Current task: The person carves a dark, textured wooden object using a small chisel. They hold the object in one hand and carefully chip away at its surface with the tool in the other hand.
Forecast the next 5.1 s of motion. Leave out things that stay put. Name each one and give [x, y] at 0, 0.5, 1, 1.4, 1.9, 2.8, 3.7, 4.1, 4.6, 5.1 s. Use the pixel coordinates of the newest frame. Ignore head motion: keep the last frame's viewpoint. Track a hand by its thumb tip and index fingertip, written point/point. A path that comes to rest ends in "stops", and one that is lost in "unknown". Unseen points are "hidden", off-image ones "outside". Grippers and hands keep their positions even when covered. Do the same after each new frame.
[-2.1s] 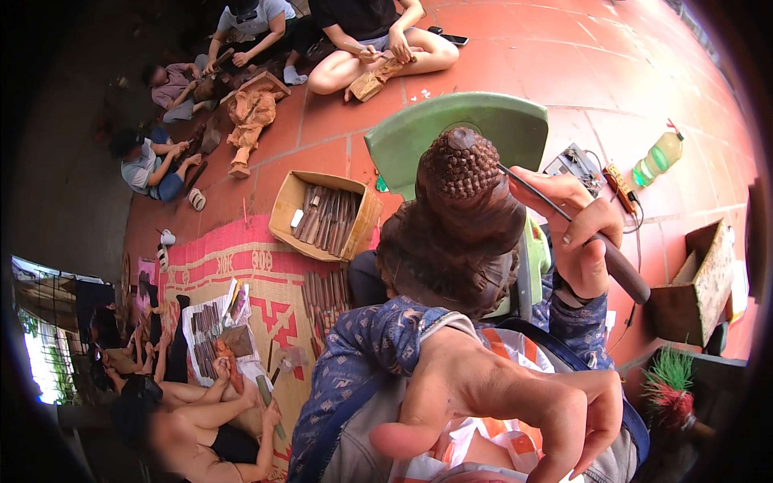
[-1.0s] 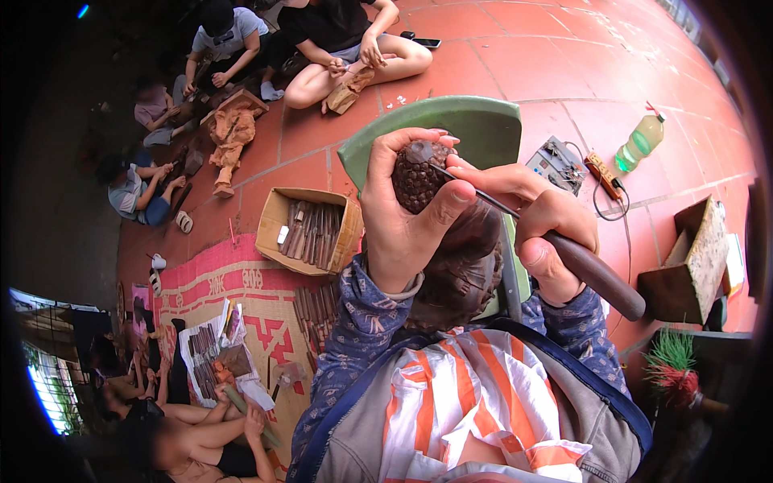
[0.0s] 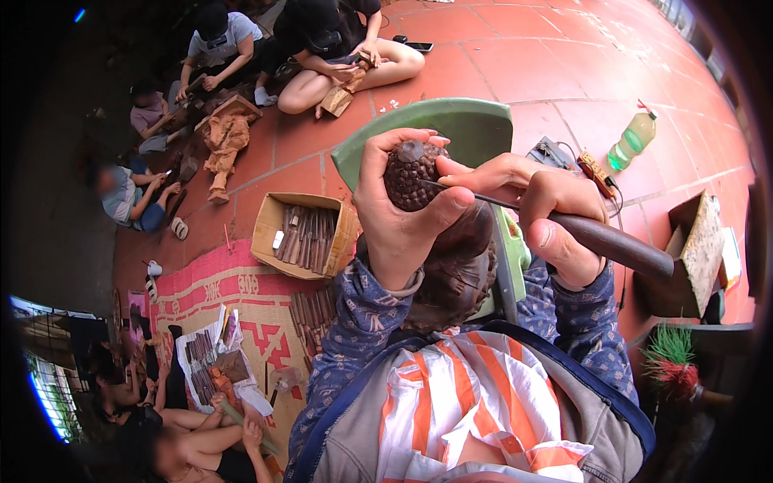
wooden-handled carving chisel: [553, 221] [542, 254] [602, 240] [558, 255] [561, 206] [558, 186] [548, 218] [561, 223] [559, 271] [582, 268]
left hand: [473, 196]/[425, 134] [471, 196]/[427, 133] [485, 199]/[425, 130] [449, 257]/[419, 228] [445, 241]/[360, 120] [469, 184]/[426, 140] [475, 199]/[426, 138] [471, 197]/[426, 137] [458, 203]/[425, 137] [463, 230]/[419, 130]
right hand: [535, 229]/[526, 237] [510, 246]/[511, 250] [566, 255]/[554, 254] [535, 293]/[521, 256] [571, 235]/[541, 232] [552, 208]/[544, 212] [540, 255]/[529, 230] [537, 258]/[540, 237] [490, 290]/[524, 258] [542, 329]/[548, 260]

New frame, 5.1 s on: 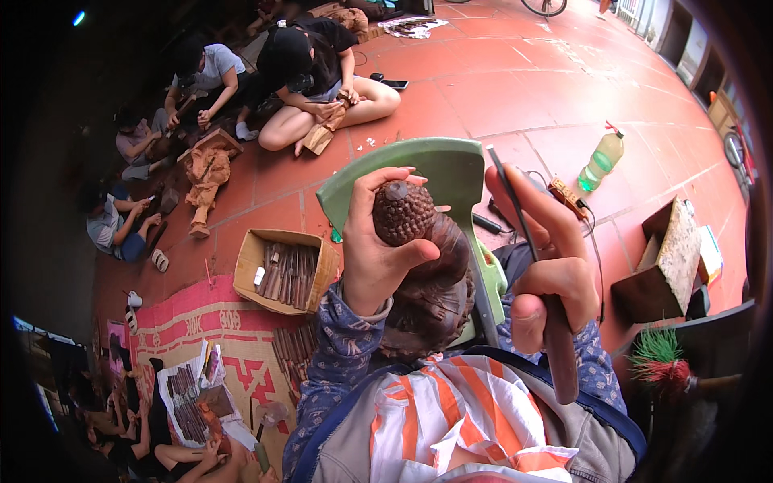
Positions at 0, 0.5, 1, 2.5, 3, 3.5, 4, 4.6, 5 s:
wooden-handled carving chisel: [541, 275] [513, 323] [454, 353] [446, 339] [439, 349] [471, 311] [478, 308] [442, 333] [485, 305]
dark wooden Buddha statue: [423, 272] [436, 261] [436, 261] [409, 274] [409, 275] [414, 275] stops
left hand: [438, 257]/[396, 172] [412, 288]/[385, 276] [414, 291]/[368, 153] [427, 256]/[412, 175] [408, 281]/[411, 175] [429, 267]/[410, 177] [437, 261]/[411, 177] [424, 263]/[411, 176] [435, 269]/[404, 167]
right hand: [512, 328]/[512, 274] [487, 355]/[467, 330] [428, 345]/[427, 315] [397, 327]/[434, 306] [399, 350]/[428, 323] [470, 337]/[443, 302] [485, 327]/[456, 305] [408, 344]/[430, 305] [457, 362]/[458, 294]

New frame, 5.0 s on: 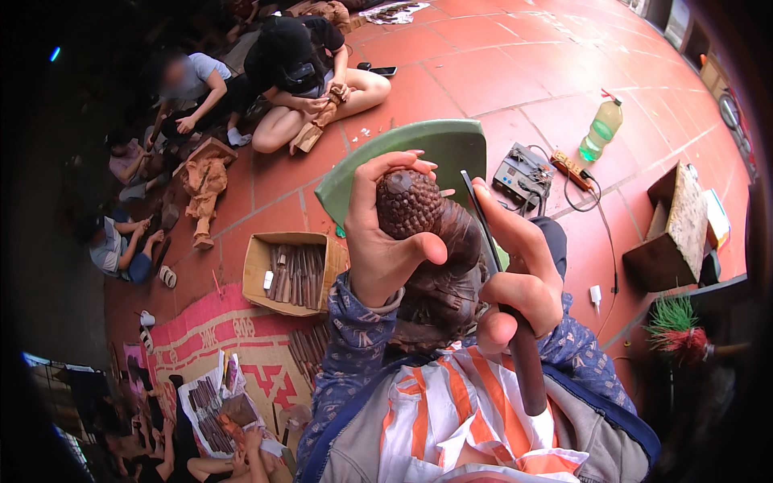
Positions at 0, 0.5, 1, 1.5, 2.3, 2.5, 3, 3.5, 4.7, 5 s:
wooden-handled carving chisel: [508, 296] [516, 333] [473, 319] [461, 328] [537, 270] [547, 262] [545, 196] [556, 196] [512, 272] [542, 265]
dark wooden Buddha statue: [432, 266] [427, 253] [421, 267] [421, 269] [431, 250] [431, 250] [439, 260] [437, 264] [429, 267] [418, 257]
left hand: [453, 262]/[408, 153] [396, 278]/[385, 267] [448, 259]/[402, 146] [442, 251]/[411, 157] [439, 265]/[409, 256] [448, 265]/[399, 238] [448, 215]/[390, 160] [451, 216]/[387, 162] [455, 217]/[391, 160] [452, 259]/[372, 190]
right hand: [483, 361]/[478, 286] [496, 381]/[492, 336] [425, 339]/[455, 295] [406, 321]/[450, 297] [464, 291]/[459, 269] [459, 271]/[469, 256] [464, 197]/[484, 197] [460, 224]/[501, 212] [434, 232]/[466, 228] [461, 270]/[492, 260]

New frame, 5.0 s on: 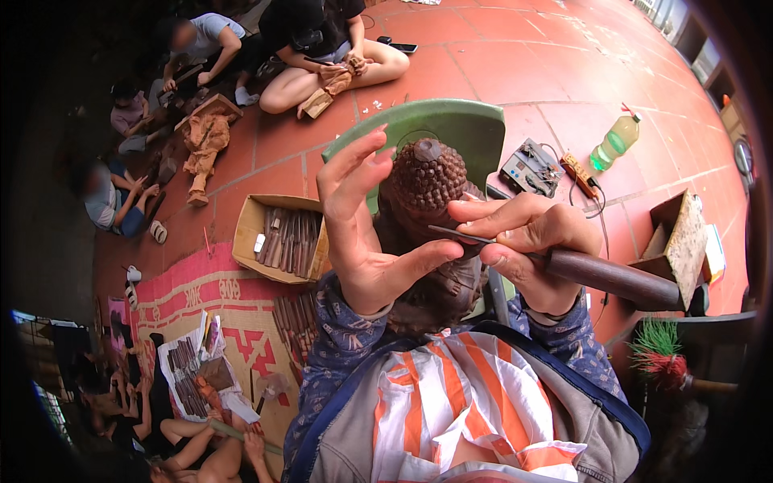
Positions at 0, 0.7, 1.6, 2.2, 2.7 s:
wooden-handled carving chisel: [562, 263] [558, 237] [530, 289] [512, 253] [595, 212]
dark wooden Buddha statue: [432, 235] [439, 243] [443, 243] [437, 240] [449, 229]
left hand: [467, 242]/[393, 155] [479, 230]/[402, 106] [478, 205]/[438, 134] [464, 213]/[414, 120] [288, 352]/[280, 352]
right hand: [477, 256]/[511, 250] [534, 282]/[529, 251] [475, 307]/[506, 268] [507, 300]/[497, 254] [633, 190]/[582, 202]

